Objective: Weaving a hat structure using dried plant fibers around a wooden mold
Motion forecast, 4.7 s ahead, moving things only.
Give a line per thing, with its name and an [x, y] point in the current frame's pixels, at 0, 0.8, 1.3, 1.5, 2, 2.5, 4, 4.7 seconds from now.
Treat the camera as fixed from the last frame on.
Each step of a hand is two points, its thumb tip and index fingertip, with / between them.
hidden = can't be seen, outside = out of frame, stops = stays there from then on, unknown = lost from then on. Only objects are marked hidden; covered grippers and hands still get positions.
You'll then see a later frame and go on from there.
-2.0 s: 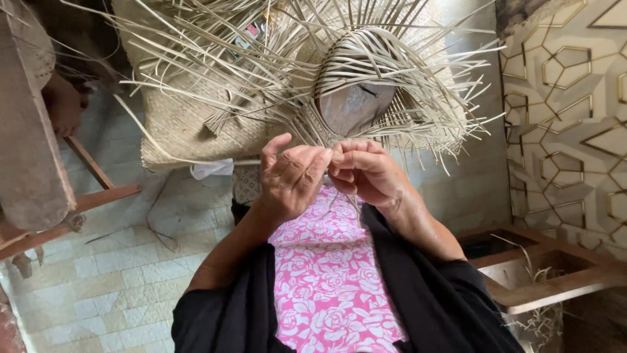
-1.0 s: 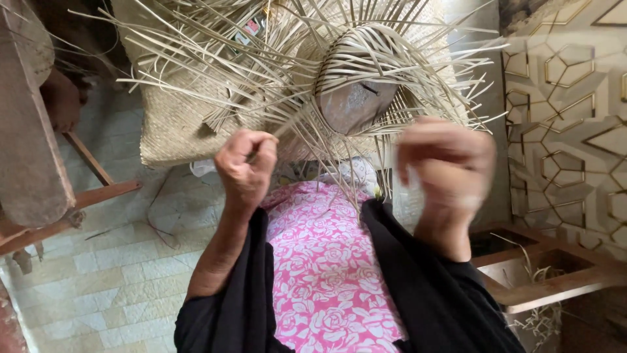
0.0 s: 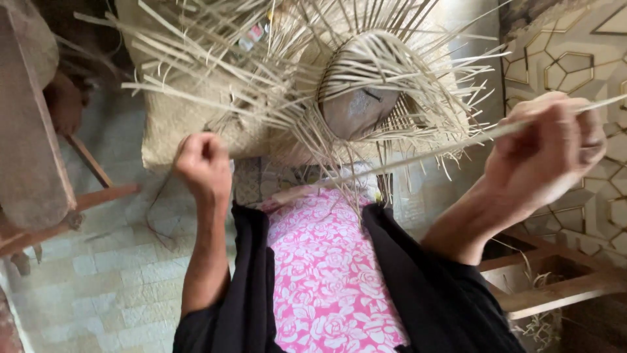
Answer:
long dried fiber strip: [451, 148] [395, 134] [412, 152] [375, 144] [247, 165] [416, 148] [316, 105] [351, 116]
left hand: [209, 144]/[218, 146] [312, 149]/[320, 154] [256, 131]/[264, 139] [288, 172]/[285, 179] [315, 182]/[320, 178] [203, 164]/[210, 157] [308, 108]/[296, 105] [308, 107]/[296, 108]
right hand: [545, 110]/[546, 129] [328, 144]/[327, 150] [483, 131]/[471, 147] [409, 126]/[404, 131] [332, 179]/[333, 191] [367, 156]/[363, 161] [319, 124]/[332, 99] [369, 161]/[354, 148]

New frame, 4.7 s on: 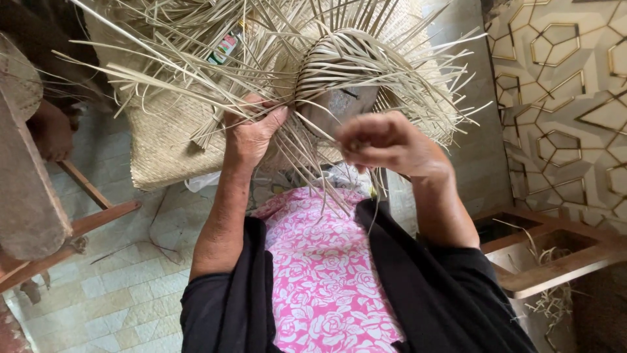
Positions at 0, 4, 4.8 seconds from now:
long dried fiber strip: [328, 114] [394, 52] [359, 194]
left hand: [288, 109]/[276, 110] [265, 136]/[260, 135] [265, 131]/[261, 140]
right hand: [352, 157]/[335, 146] outside [320, 107]/[315, 94]

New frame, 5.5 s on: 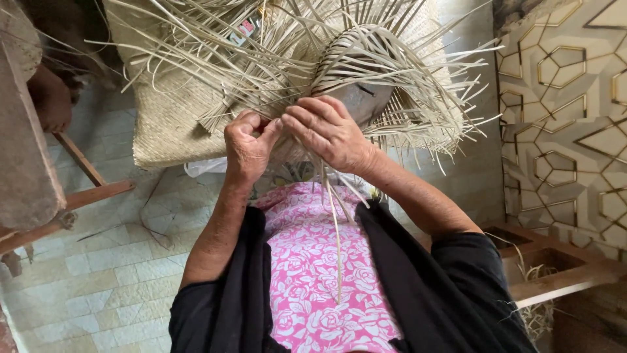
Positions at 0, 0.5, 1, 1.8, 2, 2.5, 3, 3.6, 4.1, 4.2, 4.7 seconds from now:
long dried fiber strip: [335, 218] [332, 212] [320, 205] hidden hidden hidden hidden hidden hidden hidden hidden
left hand: [279, 120]/[270, 133] [279, 128]/[276, 131] [279, 128]/[272, 132] [266, 121]/[268, 141] [279, 118]/[264, 129] [285, 119]/[287, 121] [282, 125]/[279, 123] [282, 118]/[287, 129] [293, 116]/[288, 130] [287, 116]/[283, 133] [288, 113]/[275, 139]
right hand: [294, 133]/[284, 118] [303, 129]/[287, 111] [278, 128]/[280, 124] [267, 120]/[276, 114] [270, 119]/[279, 114] [281, 135]/[283, 130] [264, 118]/[271, 112] [293, 131]/[284, 124] [288, 132]/[285, 125] [277, 124]/[280, 120] [294, 135]/[288, 128]

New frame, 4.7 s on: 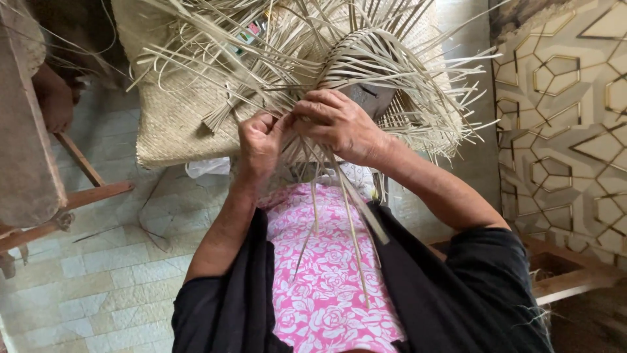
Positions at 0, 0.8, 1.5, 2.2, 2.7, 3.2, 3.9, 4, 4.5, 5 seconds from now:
left hand: [292, 114]/[280, 140] [301, 114]/[292, 128] [301, 109]/[300, 109] [307, 104]/[300, 103] [312, 101]/[304, 97] [315, 102]/[303, 97] [308, 98]/[305, 95] [312, 98]/[309, 94] [311, 99]/[305, 112] [306, 97]/[289, 87]
right hand: [300, 133]/[293, 127] [300, 124]/[300, 124] [304, 119]/[308, 121] [310, 116]/[312, 120] [297, 98]/[301, 101] [316, 112]/[308, 115] [318, 106]/[311, 94] [315, 106]/[307, 98] [299, 92]/[307, 94] [313, 114]/[314, 106]

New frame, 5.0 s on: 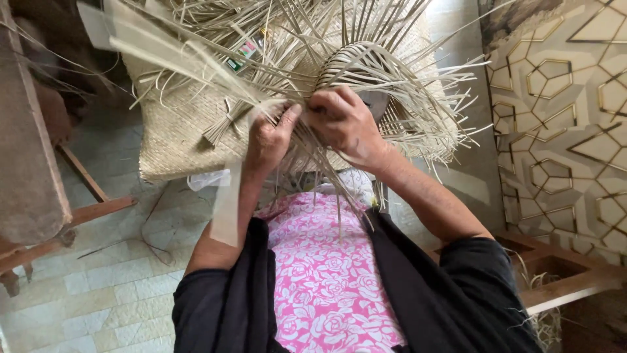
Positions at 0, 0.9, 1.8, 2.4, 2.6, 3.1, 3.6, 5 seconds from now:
thin dried fiber strand: hidden hidden [322, 120] [358, 143] [362, 145] [358, 129] hidden [316, 127]
left hand: [299, 108]/[283, 98] [302, 108]/[296, 105] [303, 104]/[294, 104] [296, 99]/[276, 86] [295, 100]/[269, 79] [274, 92]/[269, 101] [288, 107]/[286, 114] [300, 88]/[293, 107]
right hand: [305, 125]/[307, 117] [319, 105]/[328, 104] [331, 130]/[329, 130] [403, 178]/[401, 179] [421, 183]/[416, 183] [420, 157]/[426, 142] [308, 125]/[320, 112] [312, 130]/[314, 149]

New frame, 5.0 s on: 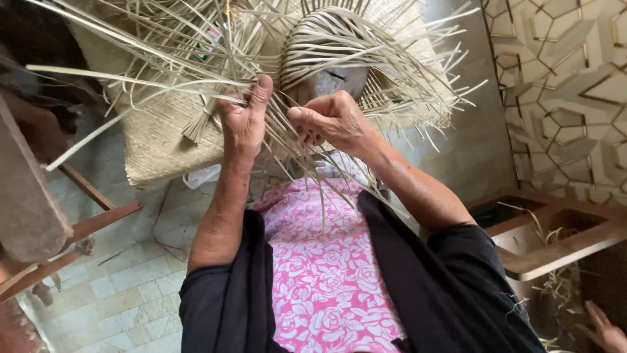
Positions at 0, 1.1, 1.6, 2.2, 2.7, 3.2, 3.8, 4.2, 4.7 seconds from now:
thin dried fiber strand: [292, 110] [331, 112] [342, 119] [362, 127] [344, 143] [345, 153] [347, 149] [362, 161] [323, 150]
left hand: [268, 70]/[265, 91] [267, 82]/[251, 84] [269, 82]/[259, 87] [263, 152]/[241, 158] [401, 162]/[400, 154] [353, 151]/[353, 155] [353, 144]/[350, 153] [363, 157]/[359, 164] [388, 227]/[375, 219]
right hand: [287, 114]/[293, 133] [378, 133]/[372, 133] [411, 149]/[409, 152] [428, 158]/[424, 161] [400, 160]/[408, 165] [360, 150]/[363, 149] [363, 143]/[355, 143] [369, 156]/[370, 157] [426, 125]/[415, 130]

